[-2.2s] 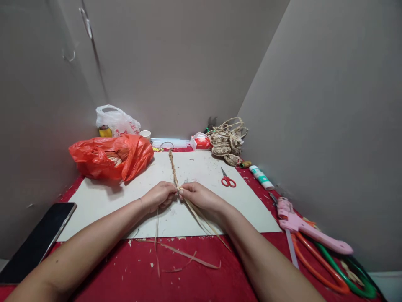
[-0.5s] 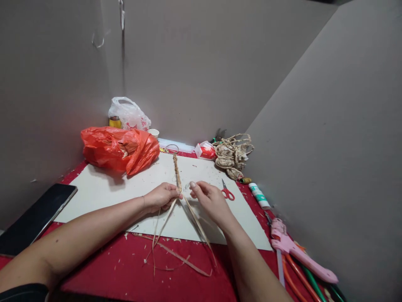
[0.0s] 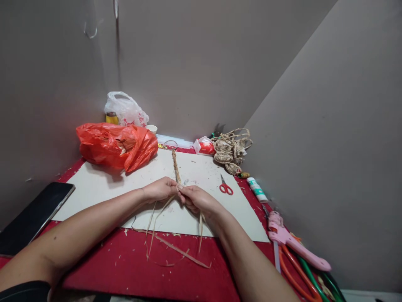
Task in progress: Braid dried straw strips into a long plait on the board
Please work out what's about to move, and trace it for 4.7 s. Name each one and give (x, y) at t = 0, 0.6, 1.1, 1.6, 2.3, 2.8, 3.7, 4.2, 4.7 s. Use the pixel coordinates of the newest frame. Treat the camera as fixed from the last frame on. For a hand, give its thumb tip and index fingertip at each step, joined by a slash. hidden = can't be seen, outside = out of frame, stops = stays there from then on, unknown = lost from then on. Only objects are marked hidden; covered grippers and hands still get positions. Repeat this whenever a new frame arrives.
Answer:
left hand: (182, 192)/(184, 200) (175, 213)/(179, 215) (178, 186)/(177, 195) (180, 191)/(178, 198) (183, 190)/(172, 193) (184, 191)/(180, 195) (175, 201)/(175, 201) (180, 179)/(178, 188) (184, 190)/(180, 199)
right hand: (178, 186)/(184, 200) (175, 191)/(182, 198) (177, 189)/(180, 195) (179, 192)/(180, 203) (181, 197)/(179, 205) (189, 182)/(190, 195) (176, 188)/(187, 199) (181, 184)/(181, 192) (180, 191)/(180, 201)

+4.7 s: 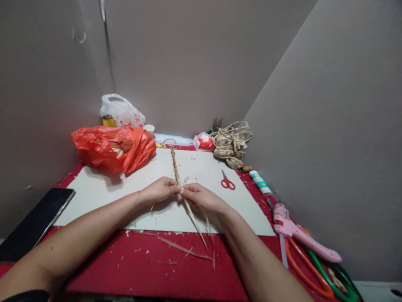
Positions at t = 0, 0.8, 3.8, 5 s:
red plastic bag: (115, 148) (115, 148) (113, 147) (98, 146)
thin straw strip: (182, 248) (155, 240) hidden (204, 244)
left hand: (183, 188)/(180, 198) (180, 191)/(177, 195) (182, 193)/(186, 190) unknown
right hand: (179, 190)/(180, 200) (158, 245)/(162, 252) (105, 106)/(105, 109) (158, 188)/(160, 191)

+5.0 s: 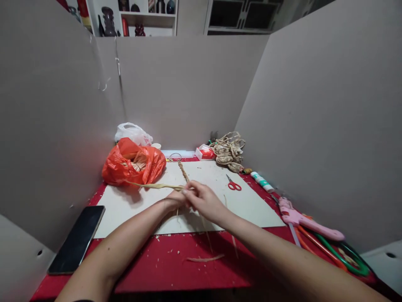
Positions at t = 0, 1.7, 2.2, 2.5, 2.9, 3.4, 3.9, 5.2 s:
thin straw strip: (232, 232) (232, 232) (232, 232) (245, 227) (242, 208) (226, 211) (228, 200) (227, 210)
wide yellowish straw strip: (157, 185) (148, 205) stops
right hand: (184, 193)/(185, 196) (131, 162)/(133, 160) (187, 157)/(192, 164) (231, 201)/(230, 203) (229, 183)/(226, 181) (199, 194)/(202, 199) (214, 189)/(218, 196) (206, 193)/(209, 196)

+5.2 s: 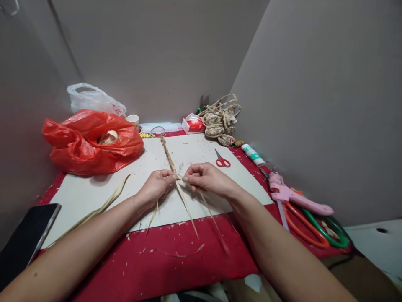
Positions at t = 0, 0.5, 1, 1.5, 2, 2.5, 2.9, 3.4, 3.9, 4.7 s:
braided straw plait: (170, 160) (174, 158) (175, 157) (177, 156) (177, 155) (176, 157) (174, 158) stops
thin straw strip: (206, 206) (209, 209) (211, 209) (217, 206) (218, 204) (211, 210) hidden hidden hidden hidden
right hand: (183, 179)/(187, 181) (181, 179)/(182, 180) (180, 177)/(185, 180) (179, 173)/(189, 178) (181, 172)/(184, 179) (185, 178)/(185, 186) (181, 177)/(181, 188) (178, 180)/(178, 184) (173, 183)/(179, 191) (176, 173)/(188, 184)

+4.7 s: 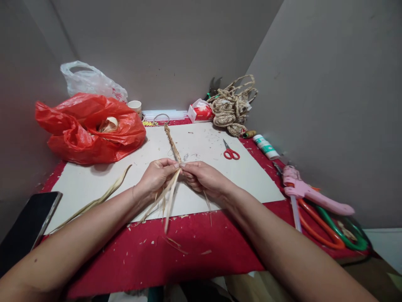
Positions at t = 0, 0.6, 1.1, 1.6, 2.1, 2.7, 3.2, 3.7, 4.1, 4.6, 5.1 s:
left hand: (181, 166)/(179, 168) (184, 177)/(185, 172) (183, 184)/(186, 171) (184, 173)/(182, 179) (186, 179)/(188, 178) (183, 174)/(180, 179) (181, 172)/(180, 175) (182, 171)/(180, 174) (184, 168)/(180, 173) (185, 166)/(180, 171) (185, 170)/(181, 170)
right hand: (180, 165)/(192, 177) (177, 168)/(182, 187) (177, 173)/(184, 183) (180, 172)/(188, 180) (179, 172)/(186, 184) (182, 176)/(186, 183) (182, 176)/(186, 183) (181, 173)/(183, 186) (182, 177)/(183, 189) (180, 180)/(181, 183) (190, 159)/(190, 172)

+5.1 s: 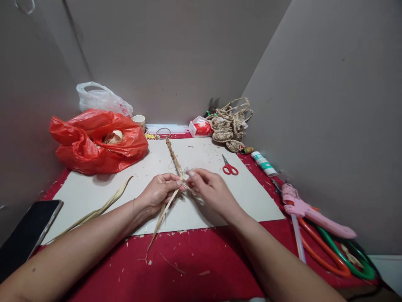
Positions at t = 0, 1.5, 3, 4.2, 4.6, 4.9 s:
wide yellowish straw strip: (102, 209) (102, 209) (102, 209) (102, 209) (91, 220) (91, 218)
left hand: (185, 184)/(181, 183) (186, 183)/(185, 184) (186, 187)/(175, 193) (185, 195)/(177, 199) (129, 185)/(122, 187) (117, 193)/(118, 191)
right hand: (189, 173)/(189, 186) (182, 185)/(186, 191) (184, 201)/(188, 213) (179, 189)/(192, 194) (182, 185)/(193, 193) (181, 186)/(192, 194)

